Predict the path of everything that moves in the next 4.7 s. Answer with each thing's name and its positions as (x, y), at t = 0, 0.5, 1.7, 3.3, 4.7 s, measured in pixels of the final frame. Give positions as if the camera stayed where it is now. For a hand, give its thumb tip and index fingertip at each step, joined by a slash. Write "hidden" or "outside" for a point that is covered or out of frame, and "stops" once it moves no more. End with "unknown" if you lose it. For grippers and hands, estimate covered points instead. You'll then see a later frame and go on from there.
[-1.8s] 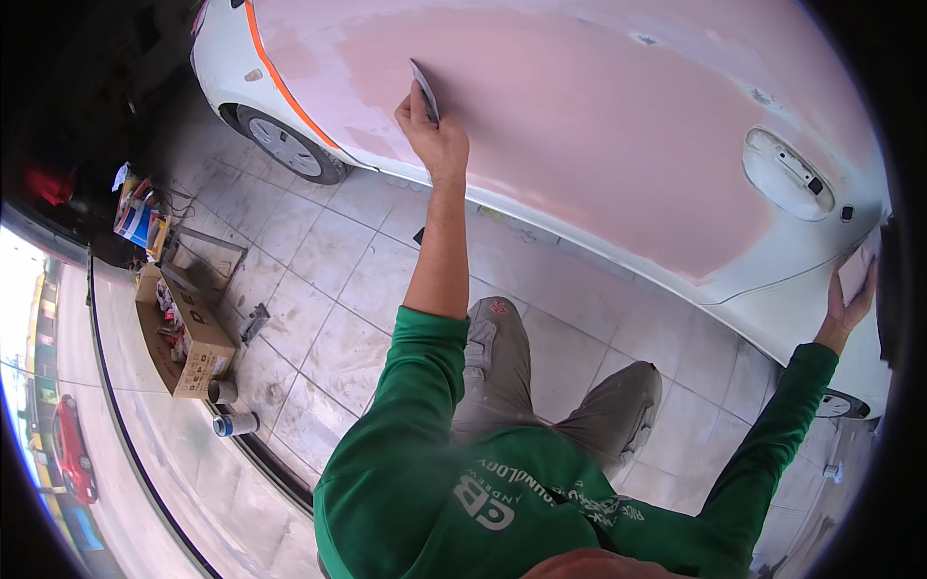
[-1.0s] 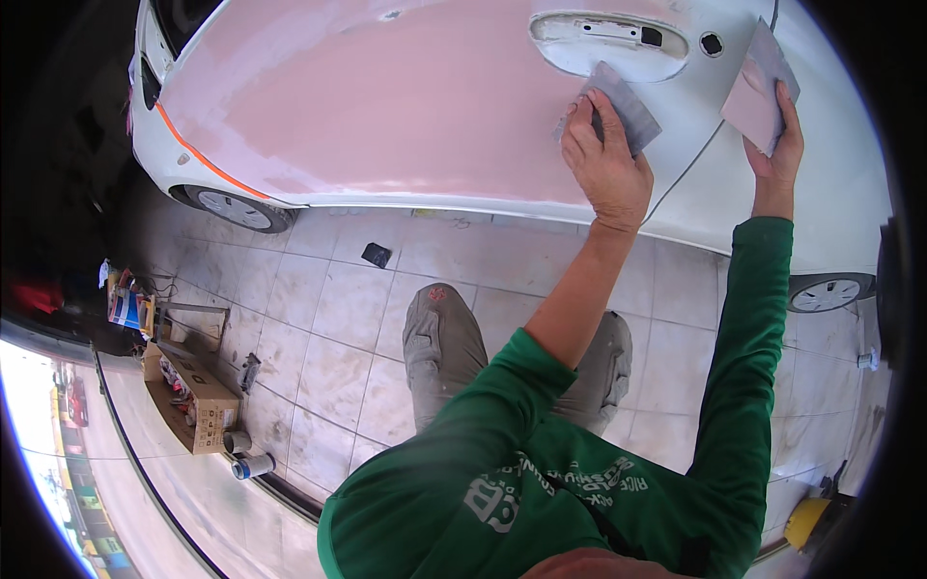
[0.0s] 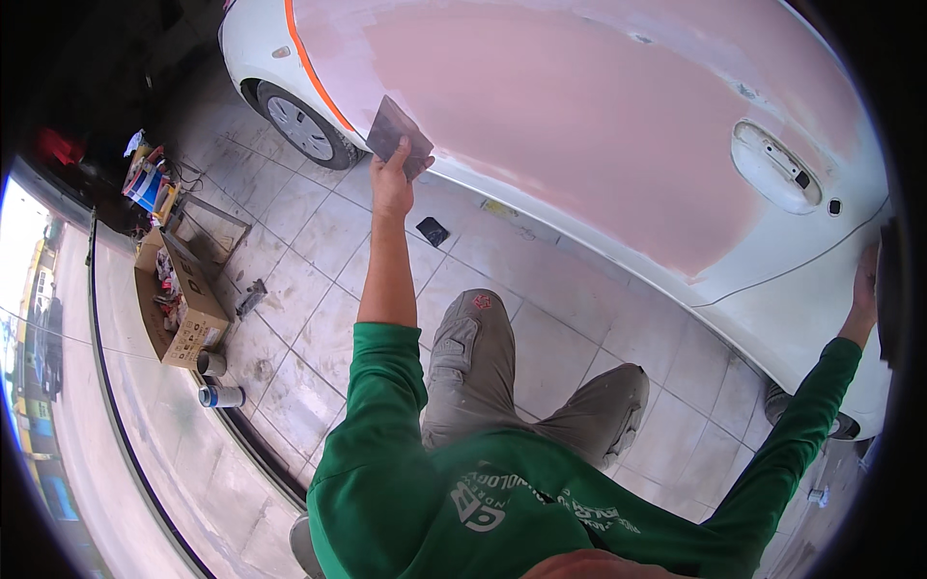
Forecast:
small metal putty spreader: (398, 135) (426, 96) (386, 93) (773, 220) (553, 116)
large metal putty plate: (821, 232) (879, 251) (871, 247) (870, 226) (874, 241)
left hand: (405, 137)/(410, 128) (444, 120)/(435, 100) (404, 114)/(398, 92) (752, 244)/(767, 197) (563, 150)/(544, 107)

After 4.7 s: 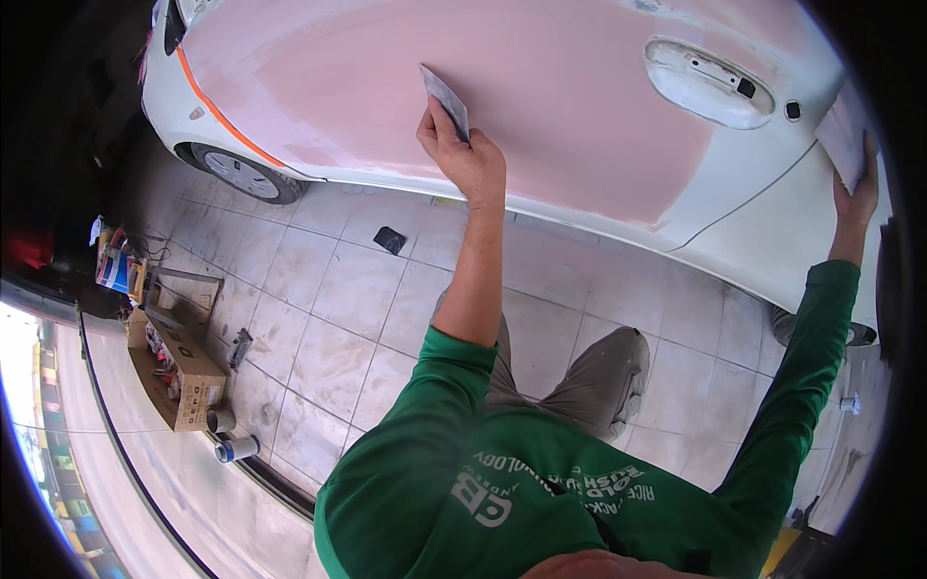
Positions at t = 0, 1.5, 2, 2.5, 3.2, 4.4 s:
small metal putty spreader: (446, 101) (283, 132) (448, 100) (698, 159) (618, 277) (613, 157)
large metal putty plate: (844, 135) hidden hidden (830, 118) (622, 286) (768, 377)
left hand: (467, 133)/(433, 96) (298, 133)/(286, 123) (459, 132)/(432, 89) (680, 189)/(689, 137) (596, 303)/(617, 256) (618, 180)/(593, 140)

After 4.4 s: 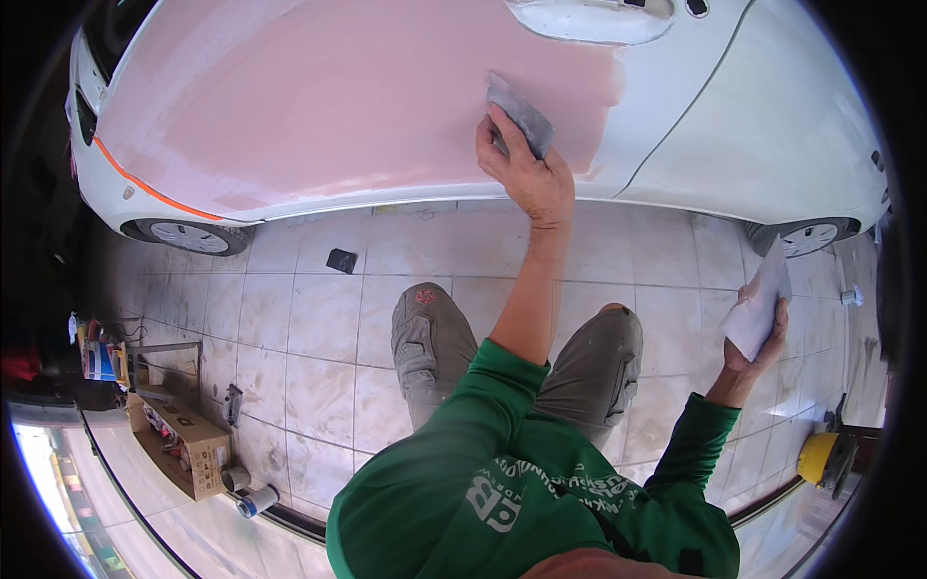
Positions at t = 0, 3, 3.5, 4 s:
small metal putty spreader: (520, 116) (635, 154) (236, 216) (289, 161)
large metal putty plate: (758, 301) (761, 19) (769, 24) (778, 29)
left hand: (533, 138)/(491, 105) (618, 184)/(606, 133) (251, 211)/(241, 206) (313, 180)/(285, 159)

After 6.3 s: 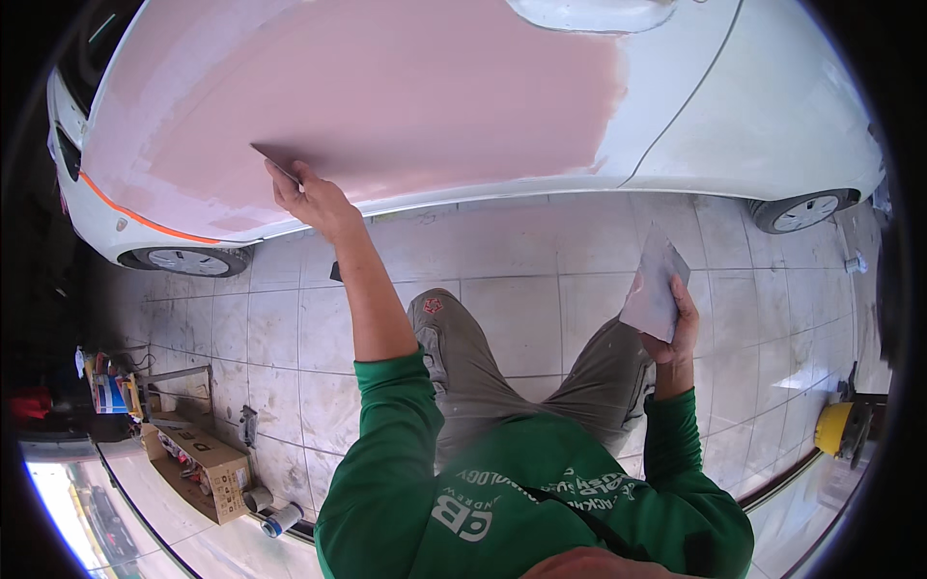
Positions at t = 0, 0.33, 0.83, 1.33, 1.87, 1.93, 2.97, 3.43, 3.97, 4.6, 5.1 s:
small metal putty spreader: (277, 162) (611, 118) (546, 280) (389, 277) (258, 212) (237, 226) (581, 131) (344, 206) (280, 199) (591, 129) (561, 203)
large metal putty plate: (655, 285) (713, 301) (659, 254) (703, 101) hidden hidden (756, 36) (760, 40) (764, 44) (746, 42) (745, 38)
left hand: (309, 161)/(283, 152) (618, 140)/(591, 98) (550, 291)/(562, 259) (400, 288)/(393, 264) (264, 217)/(262, 212) (253, 222)/(250, 218) (600, 159)/(550, 131) (366, 216)/(360, 208) (309, 203)/(300, 195) (612, 159)/(566, 131) (563, 216)/(552, 184)
right hand: (681, 276)/(658, 263) (737, 299)/(715, 280) (679, 248)/(648, 239) (732, 89)/(711, 78) (805, 53)/(779, 31) (808, 55)/(782, 32) (783, 32)/(763, 12) unknown

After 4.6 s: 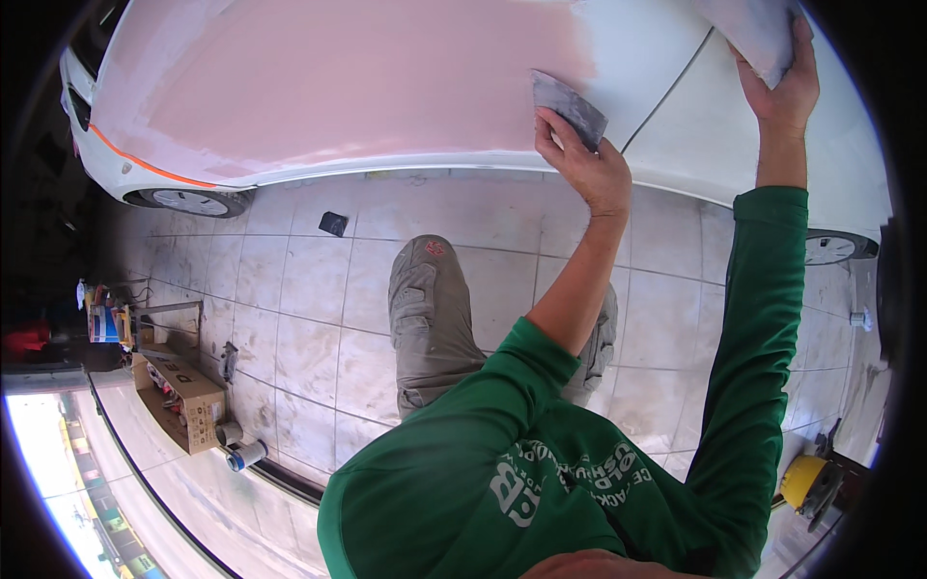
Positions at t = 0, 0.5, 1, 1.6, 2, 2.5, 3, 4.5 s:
small metal putty spreader: (569, 109) (528, 182) (222, 178) (579, 130) (494, 235) (284, 250) (179, 394) (215, 82)
large metal putty plate: (753, 29) (760, 31) (787, 47) (752, 26) (590, 193) (323, 262) hidden hidden
left hand: (591, 142)/(540, 108) (529, 196)/(520, 161) (224, 179)/(223, 176) (593, 150)/(559, 110) (504, 239)/(510, 235) (255, 250)/(289, 253) (176, 409)/(186, 382) (202, 77)/(206, 78)

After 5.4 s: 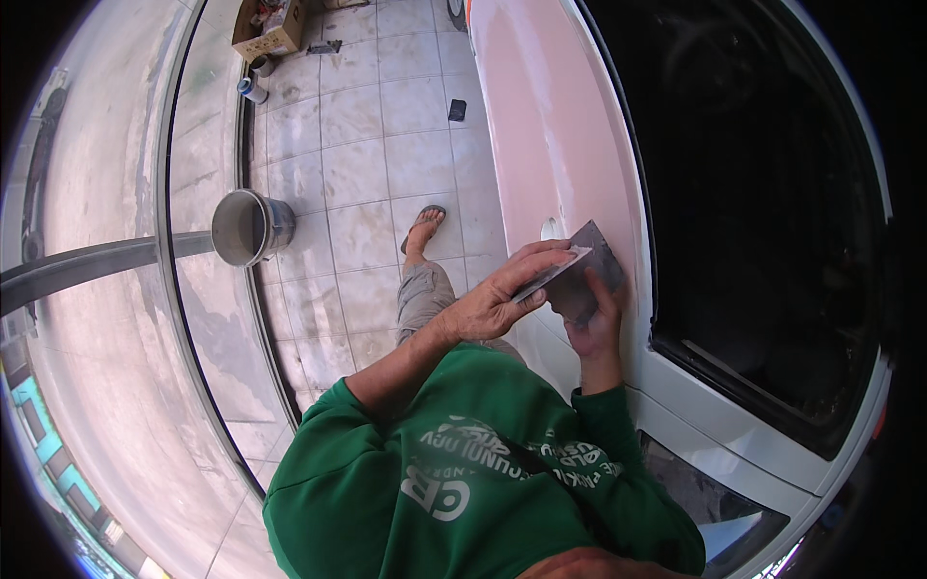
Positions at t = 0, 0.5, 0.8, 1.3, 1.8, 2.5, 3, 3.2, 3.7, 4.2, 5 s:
small metal putty spreader: (553, 272) (491, 130) (485, 11) (519, 44) (547, 220) (546, 278) (448, 173) (421, 95) (397, 59) outside outside
large metal putty plate: (588, 275) (639, 182) (654, 178) (671, 215) (653, 307) (616, 334) (570, 158) (506, 105) (519, 4) outside (761, 0)
left hand: (548, 294)/(571, 258) (494, 141)/(497, 122) (487, 15)/(486, 20) (514, 51)/(516, 56) (526, 224)/(536, 220) (529, 334)/(565, 276) (424, 236)/(474, 169) (399, 140)/(440, 85) (374, 78)/(411, 48) outside outside
right hand: (593, 274)/(585, 255) (655, 179)/(642, 158) (669, 175)/(656, 158) (686, 213)/(680, 192) (669, 315)/(668, 282) (627, 348)/(633, 311) (581, 157)/(576, 141) (519, 96)/(506, 75) outside outside unknown

